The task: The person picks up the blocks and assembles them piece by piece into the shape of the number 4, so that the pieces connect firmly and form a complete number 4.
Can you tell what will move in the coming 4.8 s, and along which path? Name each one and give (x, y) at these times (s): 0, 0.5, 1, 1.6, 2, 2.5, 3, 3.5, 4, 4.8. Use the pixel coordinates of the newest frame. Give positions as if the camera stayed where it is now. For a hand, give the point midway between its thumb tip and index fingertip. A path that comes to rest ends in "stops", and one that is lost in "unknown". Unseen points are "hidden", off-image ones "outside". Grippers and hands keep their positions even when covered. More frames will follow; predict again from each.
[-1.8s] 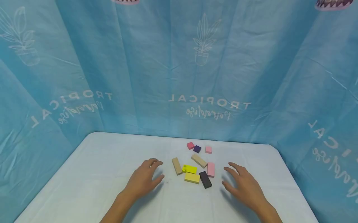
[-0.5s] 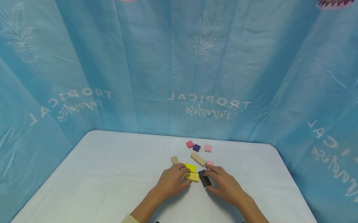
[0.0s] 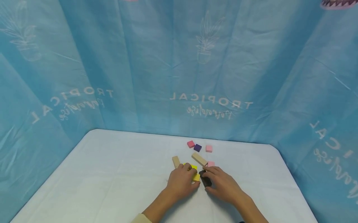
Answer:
pale yellow rectangular block: (196, 178) (196, 177) (194, 181) (192, 186) (189, 189) (188, 195) (188, 205) (191, 214) stops
left hand: (193, 177) (193, 177) (191, 181) (190, 188) (187, 191) (186, 196) (187, 206) (189, 215) stops

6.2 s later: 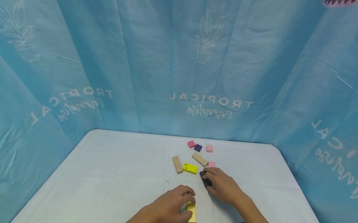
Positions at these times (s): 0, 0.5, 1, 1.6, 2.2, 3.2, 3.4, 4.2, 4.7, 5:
left hand: (191, 207) (187, 196) (188, 182) (189, 173) (193, 166) (188, 155) (187, 153) (188, 147) (187, 150) (186, 150)

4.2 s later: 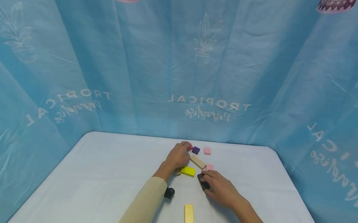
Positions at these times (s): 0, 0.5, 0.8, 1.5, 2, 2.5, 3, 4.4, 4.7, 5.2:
dark brown rectangular block: (203, 182) (203, 182) (203, 182) (203, 182) (203, 182) (203, 183) (199, 187) (192, 190) (191, 193) (190, 194)

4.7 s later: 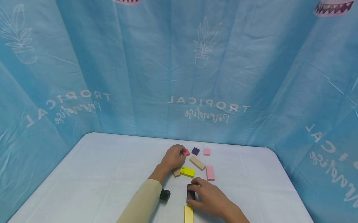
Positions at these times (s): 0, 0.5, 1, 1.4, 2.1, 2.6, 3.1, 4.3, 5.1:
coral red square block: (186, 152) (186, 153) (186, 153) (186, 152) (186, 153) (186, 152) (186, 152) (187, 153) (190, 171)
left hand: (181, 153) (181, 153) (181, 153) (181, 153) (182, 153) (181, 153) (181, 153) (182, 155) (185, 172)
right hand: (183, 197) (181, 204) (180, 207) stops

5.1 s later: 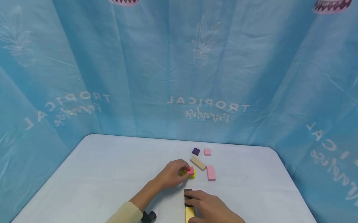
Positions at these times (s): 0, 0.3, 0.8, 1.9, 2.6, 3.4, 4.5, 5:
coral red square block: (190, 171) (189, 178) (188, 183) stops
bright yellow rectangular block: (188, 173) (188, 173) (188, 173) (188, 173) (188, 173) (188, 172) (183, 173) (177, 179)
left hand: (185, 172) (184, 179) (183, 183) (184, 182) (184, 170) (184, 171) (178, 174) (173, 181)

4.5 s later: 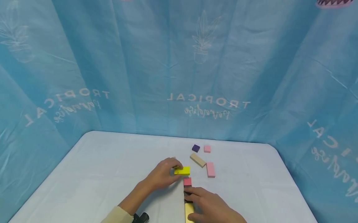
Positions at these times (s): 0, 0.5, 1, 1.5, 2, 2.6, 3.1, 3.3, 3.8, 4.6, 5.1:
bright yellow rectangular block: (182, 170) (177, 176) (174, 181) (176, 182) (176, 182) hidden hidden hidden hidden hidden hidden
left hand: (178, 171) (173, 178) (171, 183) (173, 183) (174, 184) (185, 198) stops
right hand: (180, 208) (180, 208) (180, 208) (180, 208) (180, 208) (181, 207) (181, 207) (182, 204) (205, 170) (204, 171) (206, 172)

